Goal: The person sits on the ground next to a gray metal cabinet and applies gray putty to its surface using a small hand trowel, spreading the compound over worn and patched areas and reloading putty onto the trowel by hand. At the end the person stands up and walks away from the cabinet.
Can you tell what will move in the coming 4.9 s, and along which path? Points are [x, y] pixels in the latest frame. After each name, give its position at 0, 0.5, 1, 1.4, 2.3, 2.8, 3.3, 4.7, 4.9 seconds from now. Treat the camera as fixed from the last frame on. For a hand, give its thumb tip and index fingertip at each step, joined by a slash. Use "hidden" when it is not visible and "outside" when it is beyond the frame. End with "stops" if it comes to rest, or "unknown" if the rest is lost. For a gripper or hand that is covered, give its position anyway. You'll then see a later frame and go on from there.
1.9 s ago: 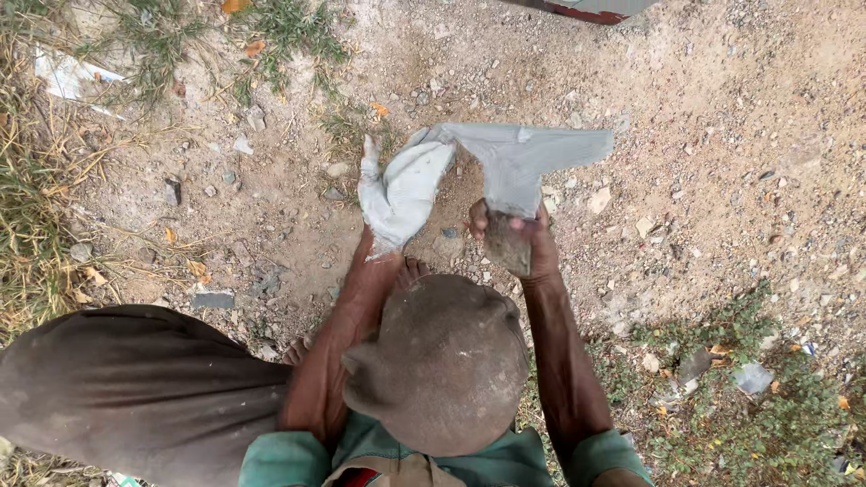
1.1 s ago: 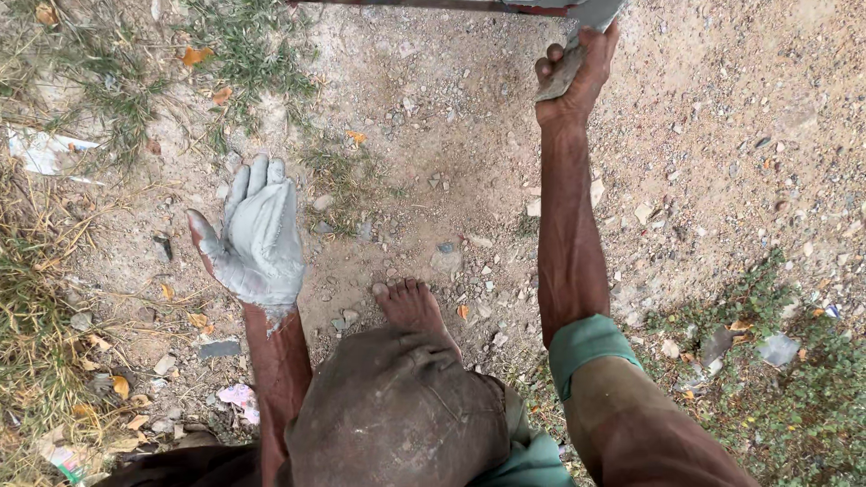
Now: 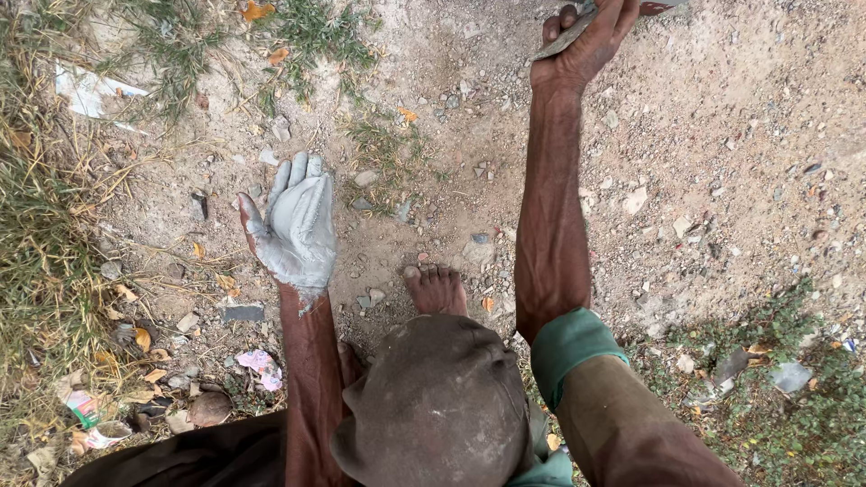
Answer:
putty-coated hand trowel: [585, 27] [452, 41] [273, 59] [381, 144] [519, 149] [622, 57] [632, 32] [458, 75] [451, 28]
left hand: [236, 203]/[286, 160] [198, 223]/[249, 169] [143, 215]/[188, 159] [208, 167]/[267, 108] [253, 147]/[346, 90] [230, 177]/[313, 132] [245, 176]/[316, 137] [159, 174]/[236, 101] [172, 197]/[236, 136]

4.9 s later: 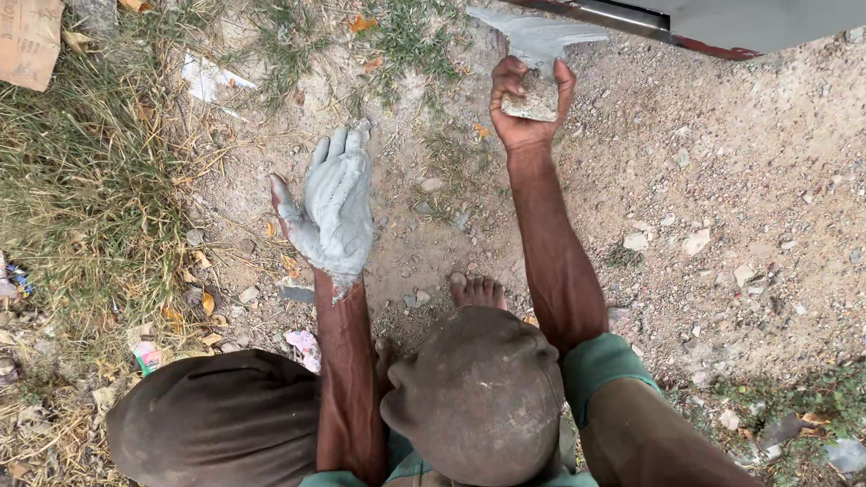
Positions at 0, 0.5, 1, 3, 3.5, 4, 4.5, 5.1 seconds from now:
putty-coated hand trowel: [536, 57] [533, 23] [470, 198] hidden [429, 162] [608, 121] [718, 97] [492, 147]
left hand: [267, 180]/[325, 134] [277, 175]/[326, 136] [360, 148]/[423, 116] [236, 175]/[293, 121] [307, 144]/[376, 89] [252, 158]/[323, 84] [277, 172]/[339, 129] [255, 144]/[331, 54]
right hand: [563, 44]/[529, 32] [562, 16]/outside [472, 244]/[464, 191] unknown

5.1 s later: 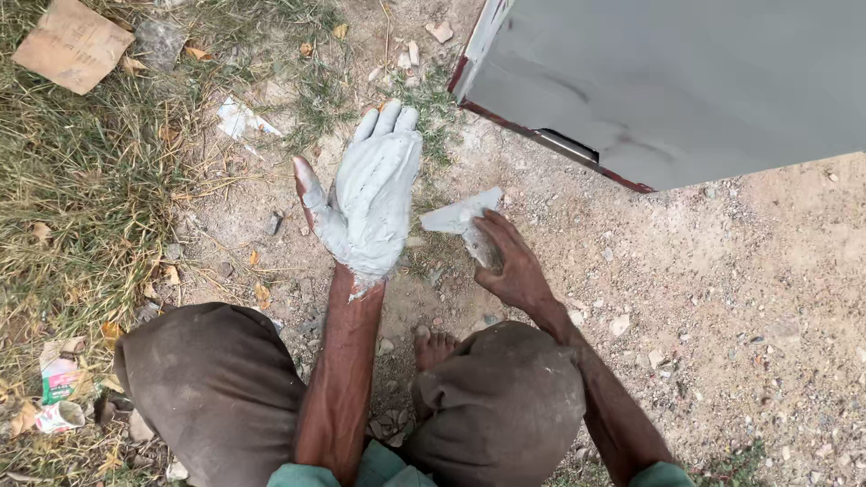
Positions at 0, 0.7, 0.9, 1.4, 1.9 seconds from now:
putty-coated hand trowel: [467, 222] [540, 100] [570, 49] [477, 185] [691, 400]
left hand: [294, 171]/[370, 123] [308, 181]/[353, 152] [298, 187]/[342, 157] [248, 248]/[305, 205] [49, 403]/[156, 358]
right hand: [485, 274]/[477, 222] [785, 14]/outside [636, 86]/[591, 37] [517, 225]/[485, 178] [705, 424]/[673, 378]

